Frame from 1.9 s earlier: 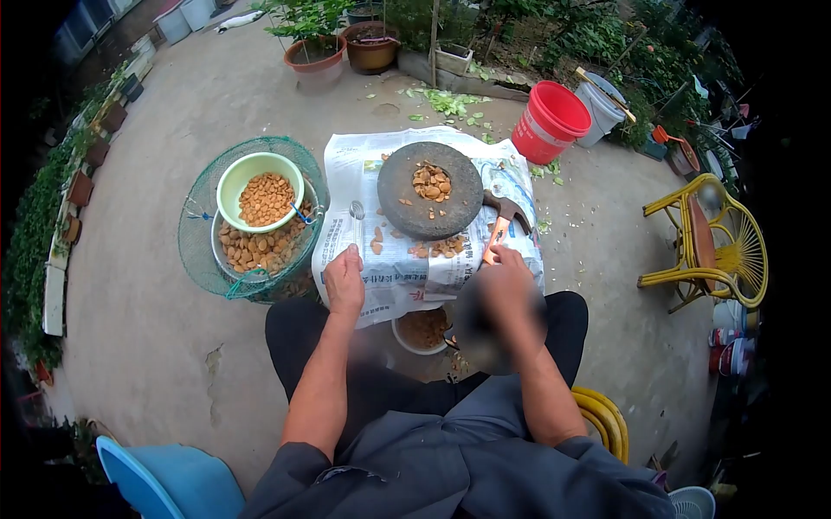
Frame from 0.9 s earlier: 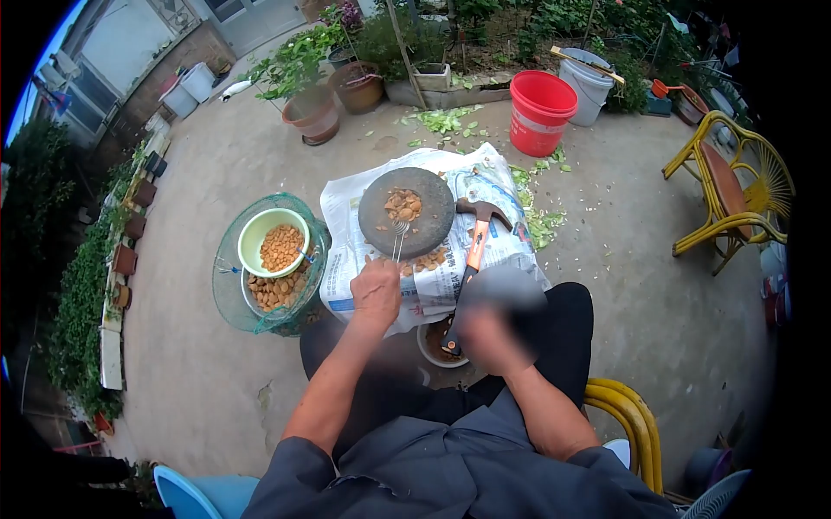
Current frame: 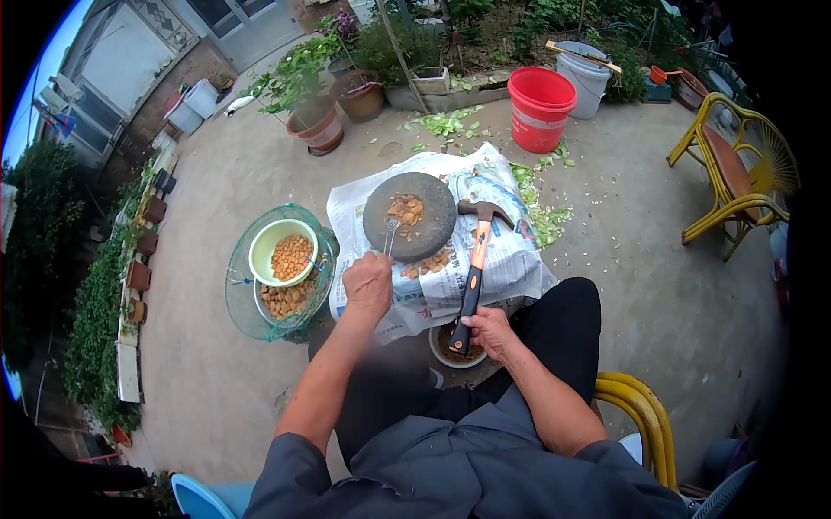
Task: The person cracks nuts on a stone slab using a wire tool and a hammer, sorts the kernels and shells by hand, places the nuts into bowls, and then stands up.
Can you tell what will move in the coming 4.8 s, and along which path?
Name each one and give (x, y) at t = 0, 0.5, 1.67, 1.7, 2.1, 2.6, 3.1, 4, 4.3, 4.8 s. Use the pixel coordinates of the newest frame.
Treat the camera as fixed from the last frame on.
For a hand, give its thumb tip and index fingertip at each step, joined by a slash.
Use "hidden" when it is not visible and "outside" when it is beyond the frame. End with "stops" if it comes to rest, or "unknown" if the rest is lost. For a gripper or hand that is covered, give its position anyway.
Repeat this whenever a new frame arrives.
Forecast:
claw hammer with orange and black handle: (475, 266) (477, 266) (445, 276) (447, 270) (503, 262) (503, 267) (505, 252) (473, 248) (450, 243) (360, 239)
metal wire tool with coiled head: (390, 237) (414, 247) (418, 246) (419, 244) (377, 233) (425, 222) (436, 230) (360, 241) (344, 236) (340, 208)
left hand: (389, 264)/(380, 270) (410, 274)/(404, 276) (414, 264)/(413, 269) (413, 262)/(412, 267) (381, 261)/(384, 261) (418, 243)/(424, 242) (435, 253)/(442, 254) (367, 271)/(372, 274) (353, 260)/(358, 266) (345, 226)/(348, 245)
right hand: (464, 318)/(462, 319) (464, 319)/(462, 319) (482, 321)/(491, 313) (482, 319)/(492, 311) (515, 329)/(520, 326) (516, 335)/(521, 334) (514, 320)/(519, 319) (479, 290)/(481, 293) (477, 289)/(493, 299) (430, 207)/(432, 205)

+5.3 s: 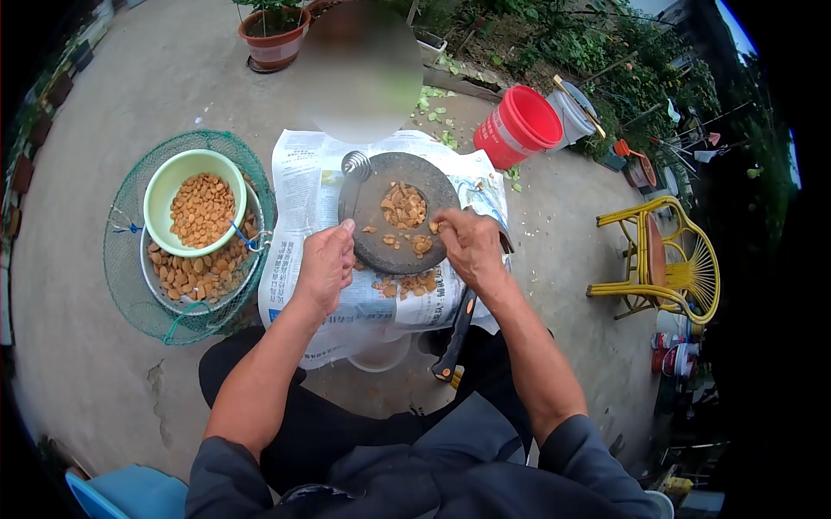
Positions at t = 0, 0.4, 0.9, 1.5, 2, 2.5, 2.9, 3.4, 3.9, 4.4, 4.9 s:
claw hammer with orange and black handle: (469, 296) (469, 296) (469, 296) (469, 296) (469, 296) (469, 296) (469, 296) (469, 296) (469, 296) (484, 301) (531, 313)
metal wire tool with coiled head: (344, 186) (350, 187) (347, 187) (296, 194) (183, 185) (227, 167) (244, 166) (254, 166) (318, 189) (386, 262) (390, 269)
right hand: (444, 228)/(443, 224) (439, 241)/(439, 235) (429, 228)/(430, 227) (402, 214)/(399, 225) (240, 182)/(236, 163) (411, 201)/(397, 186) (413, 203)/(410, 196) (410, 198)/(409, 191) (404, 248)/(407, 246) (471, 310)/(480, 306) (480, 348)/(483, 348)

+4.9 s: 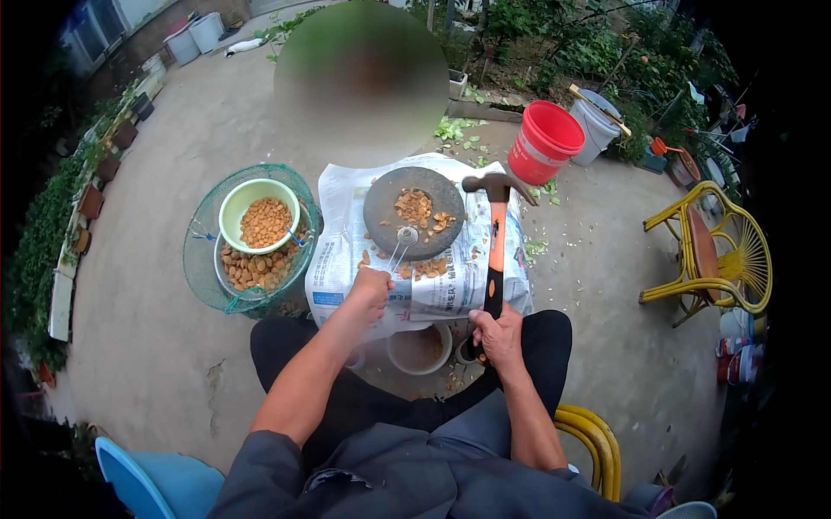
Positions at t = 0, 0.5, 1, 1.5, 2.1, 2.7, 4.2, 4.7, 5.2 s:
claw hammer with orange and black handle: (496, 259) (501, 271) (481, 284) (475, 281) stops
metal wire tool with coiled head: (400, 250) (396, 244) (351, 231) (359, 208) (381, 213) (348, 208) (433, 228) (418, 281) (424, 272)
left hand: (390, 277)/(389, 286) (388, 271)/(386, 281) (363, 253)/(357, 272) (370, 230)/(366, 246) (383, 236)/(378, 251) (353, 232)/(357, 248) (427, 256)/(434, 259) (411, 303)/(416, 307) (415, 296)/(424, 299)
right hand: (476, 312)/(479, 313) (486, 334)/(493, 331) (459, 313)/(462, 320) (421, 235)/(420, 231) (400, 236)/(395, 224) (417, 210)/(417, 210) (501, 347)/(505, 339) (497, 356)/(502, 346) (495, 356)/(500, 348)

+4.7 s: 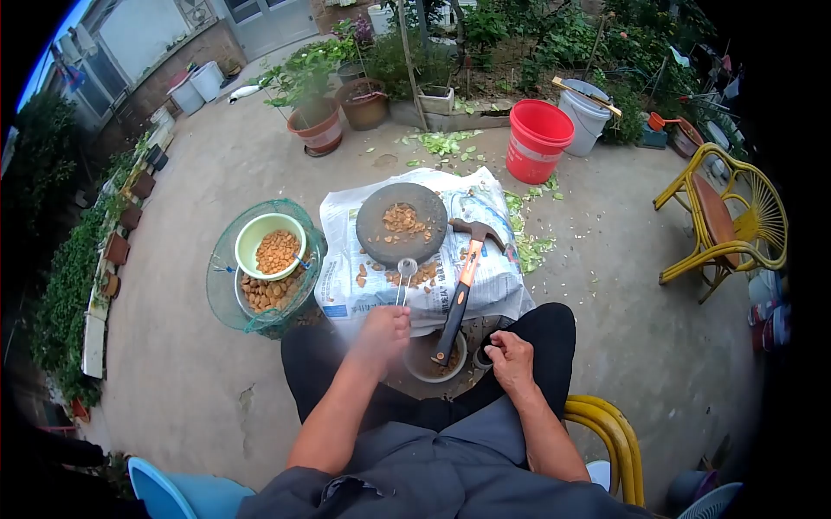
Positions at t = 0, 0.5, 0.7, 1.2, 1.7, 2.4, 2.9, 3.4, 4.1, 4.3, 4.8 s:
metal wire tool with coiled head: (404, 284) (411, 278) (388, 262) (395, 289) (382, 268) (381, 292) (404, 292) (412, 289) (372, 324) (365, 326) (360, 338)
left hand: (400, 305)/(404, 308) (406, 300)/(414, 301) (389, 286)/(397, 288) (389, 310)/(397, 312) (380, 290)/(383, 293) (384, 307)/(380, 314) (410, 309)/(408, 319) (419, 310)/(419, 318) (385, 338)/(383, 353) (372, 341)/(372, 360) (371, 348)/(372, 366)
right hand: (490, 348)/(494, 338) (489, 350)/(494, 342) (484, 349)/(488, 341) (487, 349)/(492, 340) (488, 350)/(492, 340) (485, 352)/(488, 343) (484, 354)/(488, 344) (481, 353)/(484, 344) (482, 352)/(486, 344) (482, 354)/(486, 346) (474, 370)/(478, 361)

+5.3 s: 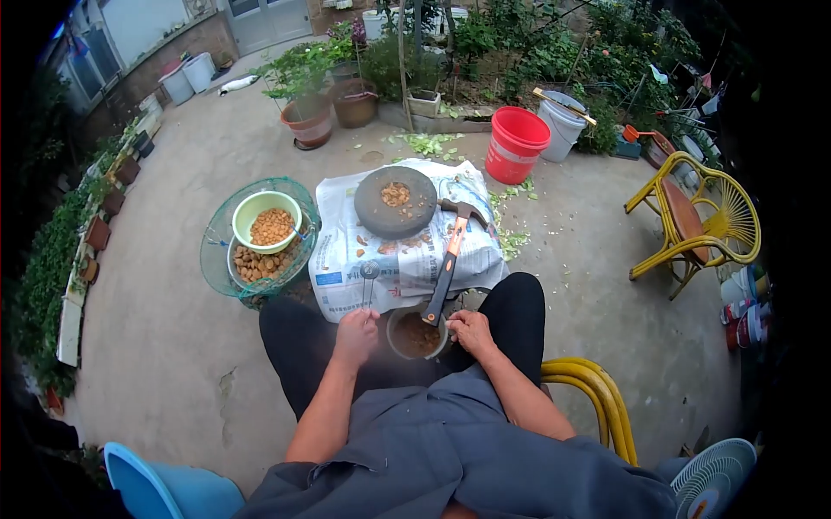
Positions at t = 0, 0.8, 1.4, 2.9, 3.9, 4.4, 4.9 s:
metal wire tool with coiled head: (367, 285) (362, 250) stops
left hand: (368, 308)/(373, 317) (368, 270)/(387, 281) (125, 353)/(104, 224) (319, 246)/(380, 225) (425, 345)/(433, 329) (404, 311)/(414, 285) (395, 303)/(393, 278)
right hand: (450, 322)/(451, 322) (451, 327)/(454, 325) (449, 327)/(453, 324) (395, 270)/(399, 227) (415, 306)/(423, 297) (426, 265)/(425, 255) (394, 326)/(376, 311)

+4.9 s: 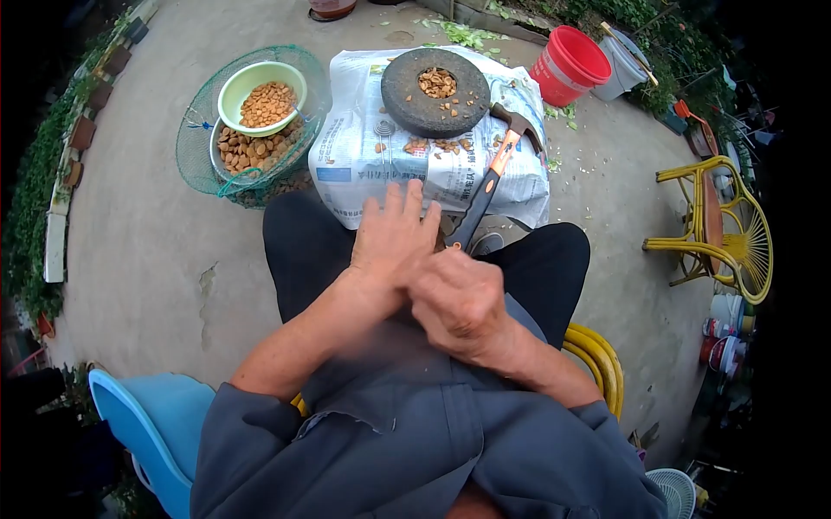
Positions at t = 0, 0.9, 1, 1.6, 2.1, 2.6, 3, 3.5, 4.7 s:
handful of unshelled nuts: hidden hidden hidden hidden (239, 153) (232, 153) (231, 111) hidden (434, 81)
left hand: (427, 237)/(429, 200) (227, 154)/(220, 145) (232, 154)/(223, 137) (258, 163)/(231, 135) (241, 144)/(235, 143) (229, 137)/(228, 141) (229, 90)/(231, 92) (460, 73)/(459, 66) (251, 138)/(255, 138)
right hand: (431, 285)/(411, 265) (570, 261)/(584, 244) (568, 259)/(582, 243) (564, 247)/(578, 232) (564, 247)/(577, 234) (563, 246)/(575, 231) (561, 243)/(577, 230) (563, 248)/(575, 237) (565, 247)/(581, 230)

